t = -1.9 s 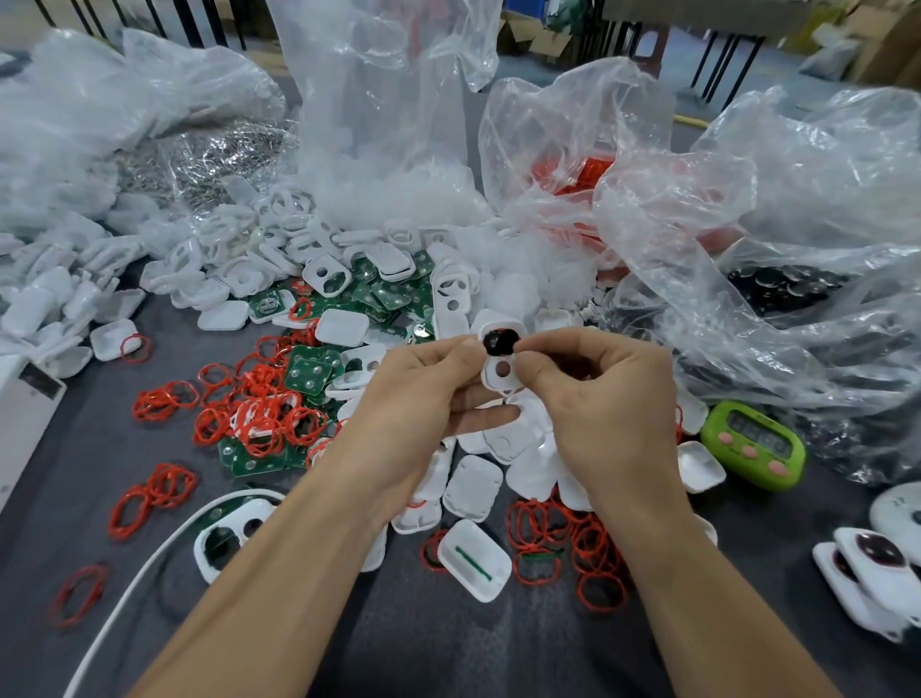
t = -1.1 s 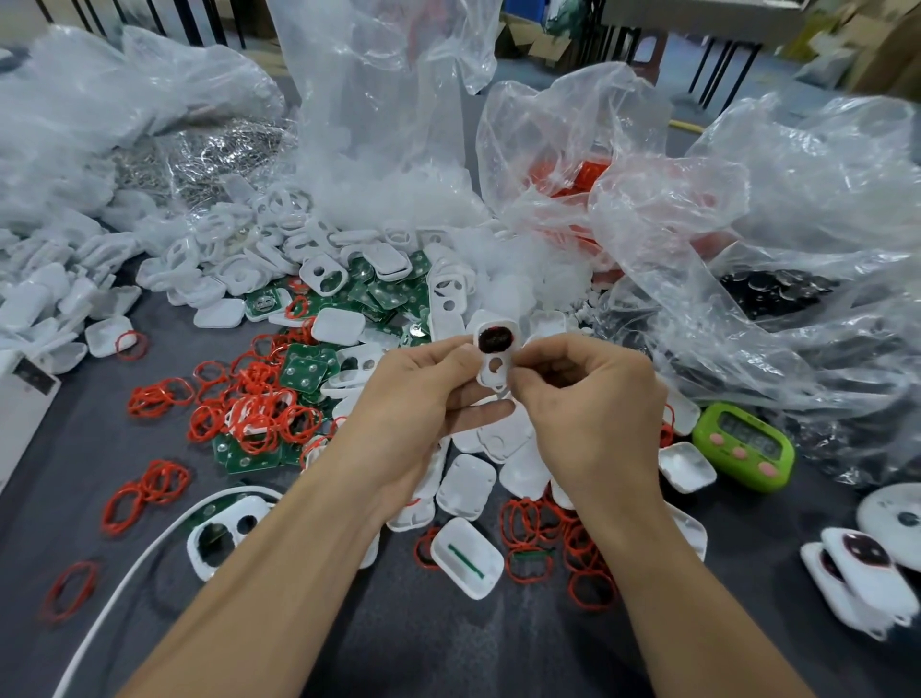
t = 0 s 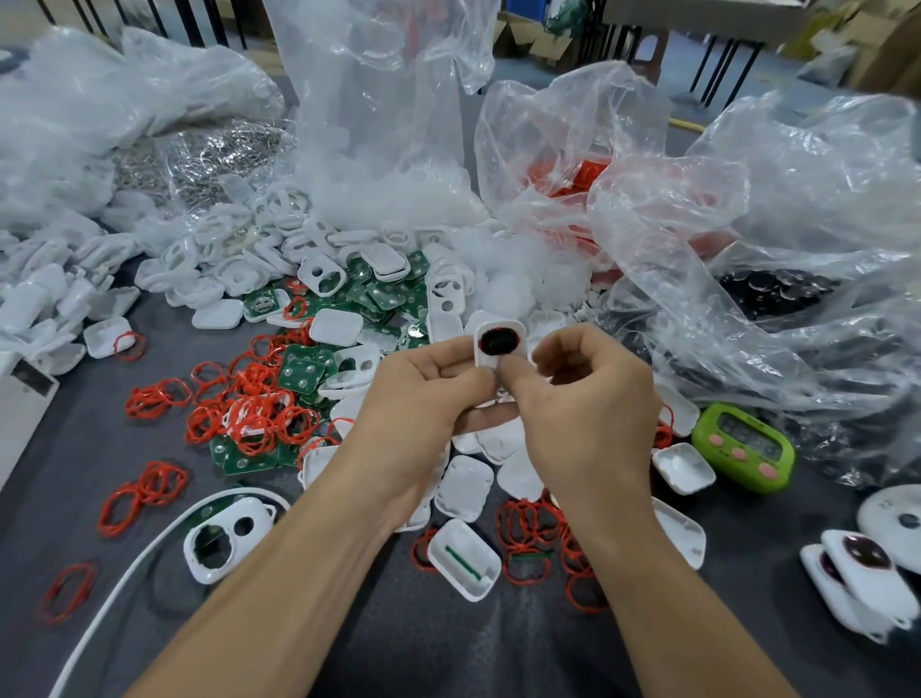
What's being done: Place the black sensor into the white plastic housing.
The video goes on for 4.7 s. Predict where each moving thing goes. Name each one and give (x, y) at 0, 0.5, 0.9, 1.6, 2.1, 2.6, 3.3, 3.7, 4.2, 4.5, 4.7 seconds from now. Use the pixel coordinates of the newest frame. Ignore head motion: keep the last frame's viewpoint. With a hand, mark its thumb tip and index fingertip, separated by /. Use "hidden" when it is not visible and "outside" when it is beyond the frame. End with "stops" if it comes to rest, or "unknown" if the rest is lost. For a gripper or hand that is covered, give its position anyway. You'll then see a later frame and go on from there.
white plastic housing with loop: (499, 357) (491, 367) (488, 376) (493, 391) (491, 386) (496, 382) (504, 383) (467, 349) (466, 348) (475, 356) (489, 369)
black oval sensor: (499, 341) (491, 355) (489, 357) (486, 371) (492, 370) (496, 366) (503, 368) (465, 335) (466, 334) (474, 343) (489, 356)
translucent silicone pad: hidden hidden hidden hidden hidden hidden hidden hidden hidden (565, 294) (541, 335)
left hand: (497, 384)/(523, 350) (488, 386)/(509, 365) (485, 368)/(504, 361) (483, 383)/(518, 372) (485, 377)/(507, 368) (496, 384)/(518, 369) (491, 360)/(534, 376) (451, 334)/(499, 347) (454, 328)/(501, 338) (461, 336)/(510, 352) (475, 348)/(522, 368)
right hand: (498, 347)/(531, 366) (493, 363)/(505, 377) (493, 369)/(504, 384) (496, 351)/(510, 394) (504, 352)/(500, 384) (509, 350)/(508, 384) (507, 340)/(531, 397) (535, 296)/(530, 298) (556, 267)/(562, 278) (582, 307)/(590, 302) (555, 357)/(553, 326)

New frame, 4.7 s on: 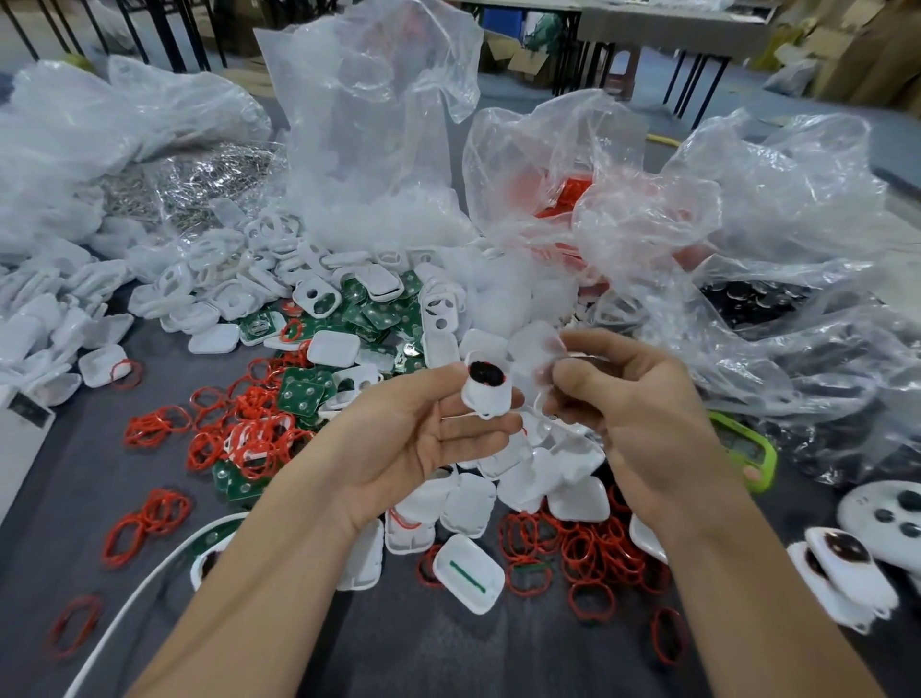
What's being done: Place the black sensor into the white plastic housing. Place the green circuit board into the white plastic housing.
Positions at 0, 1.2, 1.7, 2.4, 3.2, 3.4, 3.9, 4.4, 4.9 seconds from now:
white plastic housing with loop: (486, 387) (504, 408) (502, 404) (498, 395) (484, 403) (475, 389) (437, 357) (408, 339) (325, 314)
translucent silicone pad: (535, 353) (508, 402) (505, 398) (499, 391) (486, 400) (475, 385) (436, 352) (408, 334) (323, 310)
left hand: (473, 368)/(518, 384) (494, 377)/(533, 387) (492, 381)/(535, 394) (496, 383)/(528, 384) (490, 381)/(516, 395) (458, 362)/(500, 382) (417, 339)/(461, 346) (386, 316)/(439, 329) (307, 294)/(359, 303)
right hand: (549, 372)/(546, 345) (493, 370)/(496, 378) (496, 366)/(493, 372) (522, 370)/(517, 365) (516, 374)/(512, 374) (577, 367)/(568, 372) (618, 369)/(584, 363) (575, 343)/(546, 328) (394, 318)/(386, 300)

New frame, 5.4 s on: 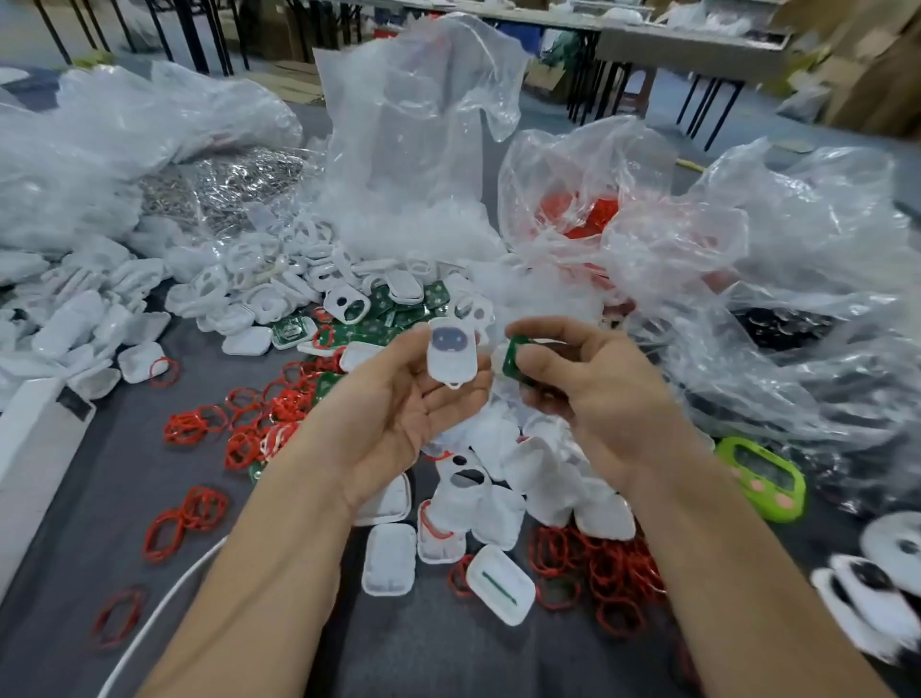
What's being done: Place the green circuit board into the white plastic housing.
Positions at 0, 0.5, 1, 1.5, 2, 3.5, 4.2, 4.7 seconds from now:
white plastic housing with loop: (452, 353) (500, 390) (510, 400) (510, 400) (522, 411) (530, 420) (526, 418) (527, 411)
translucent silicone pad: (450, 348) (500, 384) (513, 392) (511, 394) (524, 404) hidden hidden hidden
green circuit board: (520, 360) (567, 413) (539, 423) (584, 402) (574, 363) (534, 415) (529, 413) (529, 406)
left hand: (434, 328)/(478, 346) (486, 360)/(527, 380) (504, 375)/(534, 385) (511, 409)/(531, 406) (500, 381)/(547, 406) (516, 383)/(564, 408) (513, 385)/(557, 416) (525, 413)/(555, 414)
right hand: (512, 357)/(508, 340) (563, 420)/(580, 403) (568, 422)/(554, 423) (574, 413)/(594, 390) (578, 361)/(598, 355) (544, 387)/(543, 393) (537, 381)/(537, 386) (582, 365)/(580, 370)

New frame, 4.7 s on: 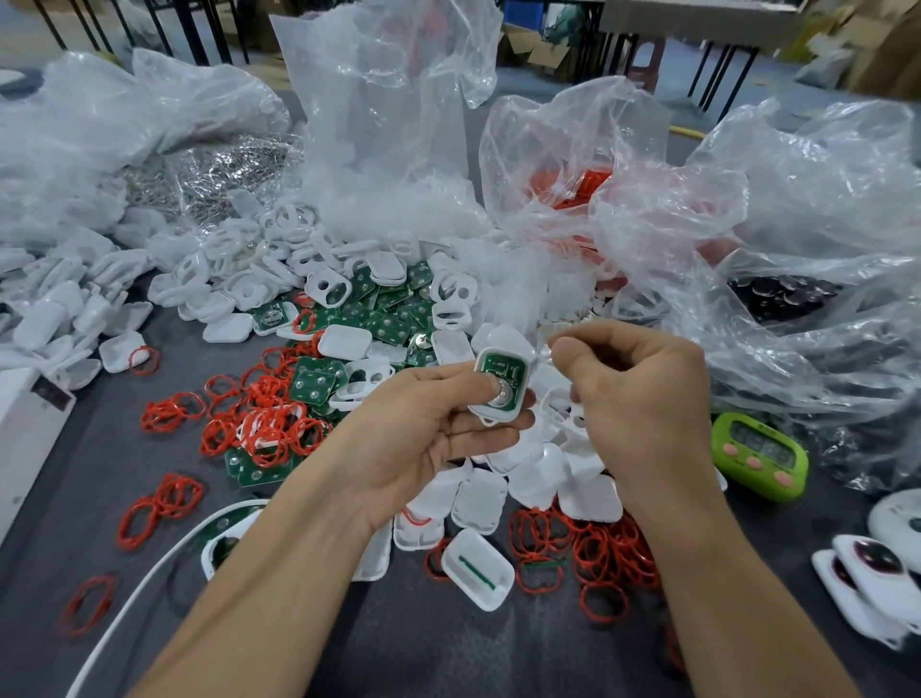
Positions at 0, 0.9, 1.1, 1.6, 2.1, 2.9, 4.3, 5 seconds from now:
white plastic housing with loop: (499, 386) (501, 394) (504, 395) (508, 400) (512, 405) (503, 390) (492, 385) (477, 385)
green circuit board: (501, 380) (503, 387) (505, 388) (510, 393) (512, 401) (505, 384) (493, 381) (477, 381)
left hand: (498, 388)/(527, 387) (497, 393)/(526, 368) (501, 394)/(529, 369) (506, 398)/(531, 367) (513, 400)/(543, 373) (499, 387)/(526, 365) (494, 380)/(512, 379) (482, 369)/(496, 372)
right hand: (556, 336)/(553, 341) (520, 367)/(519, 367) (519, 371)/(517, 366) (522, 374)/(524, 368) (506, 370)/(519, 367) (522, 391)/(515, 369) (569, 380)/(555, 353) (583, 379)/(568, 355)

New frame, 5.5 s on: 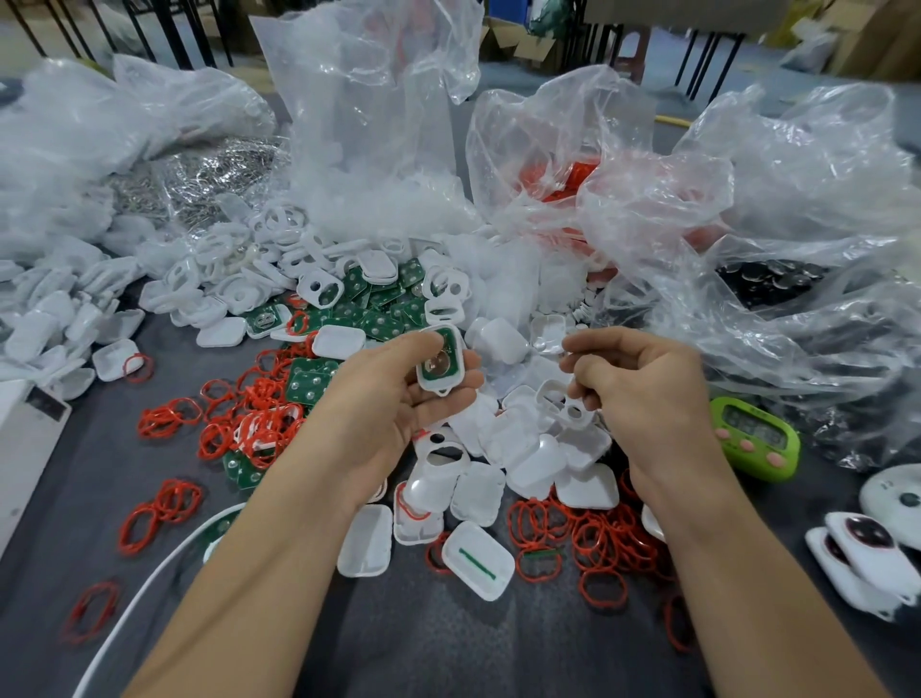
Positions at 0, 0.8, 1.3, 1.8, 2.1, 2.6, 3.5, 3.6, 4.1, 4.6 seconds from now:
white plastic housing with loop: (440, 360) (418, 342) (445, 359) (469, 368) (472, 369) (472, 371) (468, 367) (469, 368) (474, 375) (480, 379)
green circuit board: (440, 355) (417, 339) (445, 355) (469, 363) (472, 365) (472, 366) (467, 363) (467, 364) (473, 370) (480, 375)
white plastic back cover: hidden hidden (541, 363) (554, 358) (560, 352) (531, 383) (535, 369) (545, 358) (553, 371) (539, 370)
left hand: (434, 340)/(461, 349) (391, 317)/(437, 328) (423, 329)/(464, 340) (440, 330)/(488, 347) (442, 331)/(490, 347) (445, 330)/(491, 348) (441, 333)/(487, 348) (444, 334)/(487, 348) (456, 348)/(495, 362) (453, 339)/(497, 356)
right hand: (583, 371)/(564, 351) (461, 424)/(464, 363) (535, 362)/(528, 336) (560, 344)/(547, 338) (561, 339)/(534, 349) (532, 364)/(527, 354) (527, 379)/(519, 380) (536, 373)/(521, 368) (550, 368)/(533, 362) (538, 351)/(537, 349)

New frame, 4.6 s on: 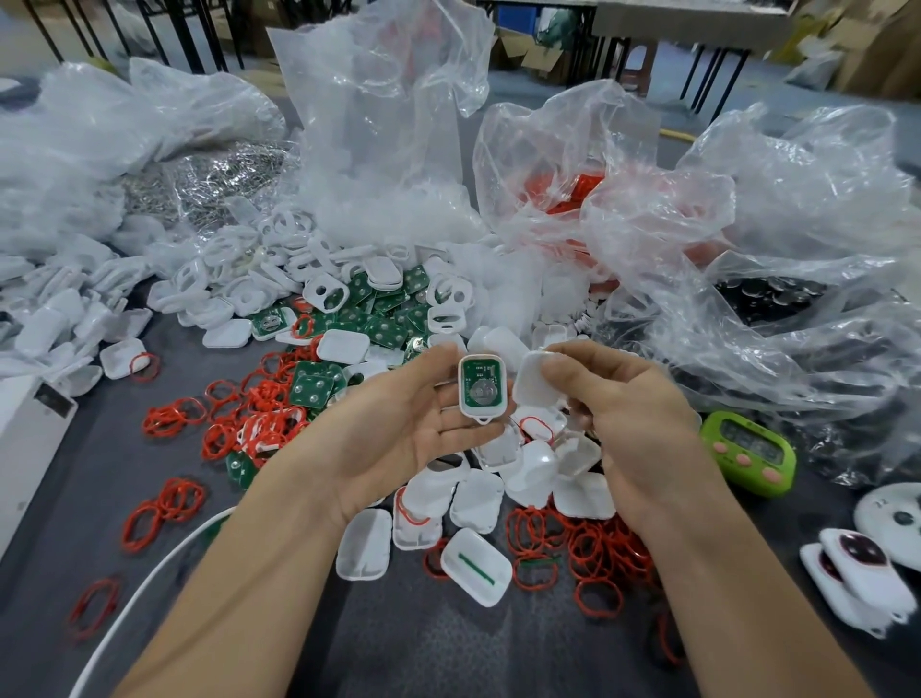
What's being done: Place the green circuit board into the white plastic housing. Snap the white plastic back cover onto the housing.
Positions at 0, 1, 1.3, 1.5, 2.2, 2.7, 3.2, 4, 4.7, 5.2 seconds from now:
white plastic housing with loop: (482, 387) (496, 410) (496, 413) (498, 413) (487, 405) (486, 407) (484, 411) (479, 367) (500, 381) (493, 391)
white plastic back cover: (540, 380) (506, 405) (504, 408) (503, 409) (489, 400) (488, 403) (484, 406) (479, 363) (501, 376) (493, 385)
left hand: (456, 348)/(499, 364) (469, 342)/(522, 372) (473, 350)/(523, 380) (495, 381)/(530, 385) (488, 415)/(515, 376) (489, 408)/(512, 375) (498, 407)/(517, 375) (492, 382)/(499, 355) (495, 385)/(501, 359) (491, 386)/(495, 364)
right hand: (540, 361)/(539, 359) (515, 377)/(512, 367) (513, 376)/(505, 375) (511, 378)/(505, 375) (505, 372)/(506, 362) (499, 371)/(500, 380) (495, 377)/(499, 392) (484, 373)/(480, 354) (507, 378)/(505, 360) (503, 383)/(503, 364)

